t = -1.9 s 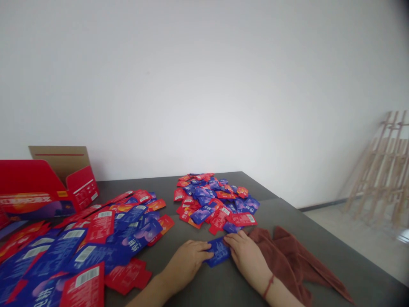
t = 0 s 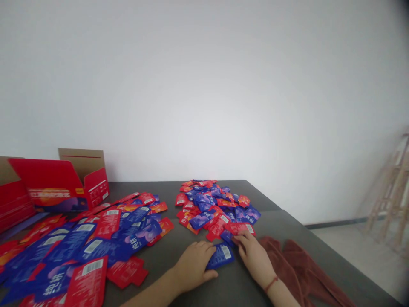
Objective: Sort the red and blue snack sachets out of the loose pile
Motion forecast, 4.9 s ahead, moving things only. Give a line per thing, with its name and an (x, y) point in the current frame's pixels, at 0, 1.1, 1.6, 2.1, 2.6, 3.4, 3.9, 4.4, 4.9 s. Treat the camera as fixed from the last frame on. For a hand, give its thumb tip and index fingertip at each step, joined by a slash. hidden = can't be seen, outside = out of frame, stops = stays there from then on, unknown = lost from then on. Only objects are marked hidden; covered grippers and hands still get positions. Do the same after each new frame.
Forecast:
brown cloth: (297, 271) (296, 271) (294, 270) (290, 270) (264, 258) (273, 265) (270, 260) (260, 263) (265, 265)
blue snack sachet: (219, 256) (137, 226) stops
blue snack sachet: (201, 221) (201, 221) (205, 232) (208, 255) (209, 257) (209, 260) (210, 260) (205, 255) (205, 262)
left hand: (217, 276)/(218, 253) (190, 229)/(191, 215) (187, 242)/(199, 233) (197, 232)/(205, 227) (205, 272)/(208, 241) (202, 274)/(206, 239) (199, 274)/(207, 246) (196, 267)/(209, 249) (197, 268)/(209, 250)
right hand: (240, 244)/(232, 241) (235, 248)/(226, 247) (236, 248)/(227, 246) (233, 255)/(222, 253) (217, 262)/(207, 259) (218, 256)/(211, 253) (222, 254)/(215, 248) (205, 273)/(198, 267) (211, 257)/(207, 256)

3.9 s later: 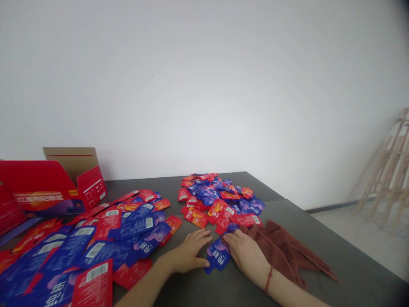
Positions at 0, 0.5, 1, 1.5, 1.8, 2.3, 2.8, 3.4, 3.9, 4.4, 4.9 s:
brown cloth: (280, 250) (270, 254) (275, 255) (293, 259) (275, 256) (286, 260) (296, 262) (276, 256) (272, 256) (271, 258) (291, 260)
blue snack sachet: (219, 254) (214, 250) (214, 257) (221, 253) (217, 249) (217, 255) (221, 254) (219, 252) (216, 253) (211, 259) (220, 257)
left hand: (209, 269)/(215, 240) (206, 263)/(217, 244) (207, 263)/(217, 244) (209, 263)/(217, 243) (206, 262)/(217, 242) (206, 264)/(217, 244) (210, 262)/(217, 244) (208, 259)/(217, 243) (208, 257)/(218, 244) (208, 267)/(217, 243) (211, 273)/(218, 245)
right hand: (230, 247)/(223, 242) (215, 268)/(207, 262) (220, 251)/(215, 250) (236, 255)/(227, 250) (217, 270)/(211, 267) (228, 253)/(221, 249) (239, 246)/(231, 242) (233, 278)/(217, 266) (221, 269)/(214, 269) (215, 262)/(211, 262) (231, 244)/(226, 247)

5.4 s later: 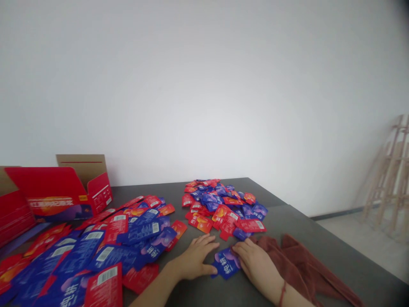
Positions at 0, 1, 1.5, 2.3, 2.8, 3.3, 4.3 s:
brown cloth: (297, 267) (305, 271) (299, 269) (278, 262) (291, 264) (295, 266) (280, 267)
blue snack sachet: (227, 263) (225, 242) (219, 248) (216, 250) (220, 250) (221, 250) (215, 253)
left hand: (217, 277)/(220, 246) (210, 242)/(212, 245) (209, 258)/(213, 240) (209, 259)/(216, 243) (206, 256)/(216, 243) stops
right hand: (241, 255)/(232, 253) (245, 238)/(238, 231) (235, 250)/(226, 250) (222, 253)/(216, 253) (233, 255)/(225, 250) (236, 245)/(230, 244) (223, 255)/(217, 253)

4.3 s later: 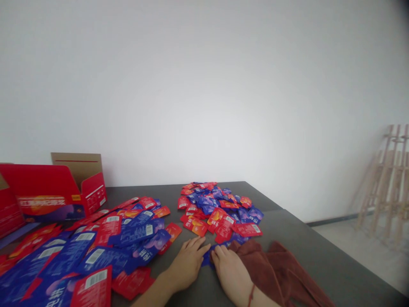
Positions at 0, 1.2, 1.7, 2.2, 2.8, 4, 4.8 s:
brown cloth: (275, 273) (280, 265) (286, 267) (286, 268) (285, 267) (284, 271) (268, 261)
blue snack sachet: (209, 258) (213, 254) (213, 247) (161, 231) (144, 231) stops
red snack sachet: (197, 227) (197, 227) (197, 227) (197, 227) (198, 226) (212, 253) (206, 258)
left hand: (200, 260)/(211, 248) (203, 262)/(210, 247) (210, 264)/(209, 242) (154, 240)/(161, 223) (190, 223)/(192, 214) (215, 267)/(209, 245) (199, 243)/(201, 235)
right hand: (217, 259)/(212, 257) (225, 248)/(219, 253) (228, 241)/(222, 244) (226, 245)/(221, 251) (225, 247)/(220, 250) (231, 242)/(224, 235) (217, 255)/(209, 253)

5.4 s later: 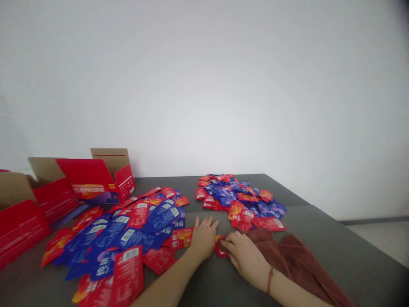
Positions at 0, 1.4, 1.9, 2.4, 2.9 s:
brown cloth: (291, 261) (290, 259) (281, 257) (298, 262) (322, 273)
red snack sachet: (220, 246) (223, 245) (218, 244) (229, 243) (241, 250)
left hand: (215, 230)/(219, 223) (214, 230)/(219, 223) (214, 229)/(219, 224) (224, 244)/(231, 241) (232, 250)/(230, 242)
right hand: (230, 250)/(221, 246) (236, 259)/(227, 255) (221, 252)/(217, 250) (235, 254)/(228, 256) (255, 243)/(249, 244)

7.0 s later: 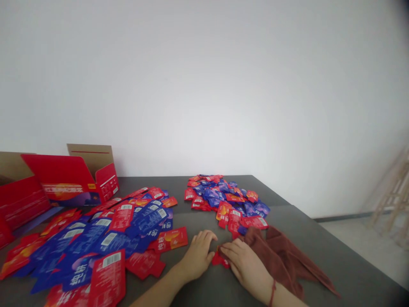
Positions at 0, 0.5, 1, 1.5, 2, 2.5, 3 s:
brown cloth: (278, 257) (287, 266) (285, 261) (296, 267) (273, 254) (266, 256) (271, 260)
red snack sachet: (220, 258) (218, 254) (219, 256) (218, 236) (211, 249) (207, 247) (213, 241)
left hand: (209, 257)/(217, 245) (216, 262)/(215, 247) (212, 258)/(213, 248) (219, 253)/(215, 254) (213, 259)/(216, 229) stops
right hand: (230, 259)/(218, 251) (232, 251)/(223, 242) (232, 249)/(223, 245) (242, 239)/(232, 229) (222, 247)/(213, 236) (211, 254)/(208, 252) (214, 254)/(210, 251)

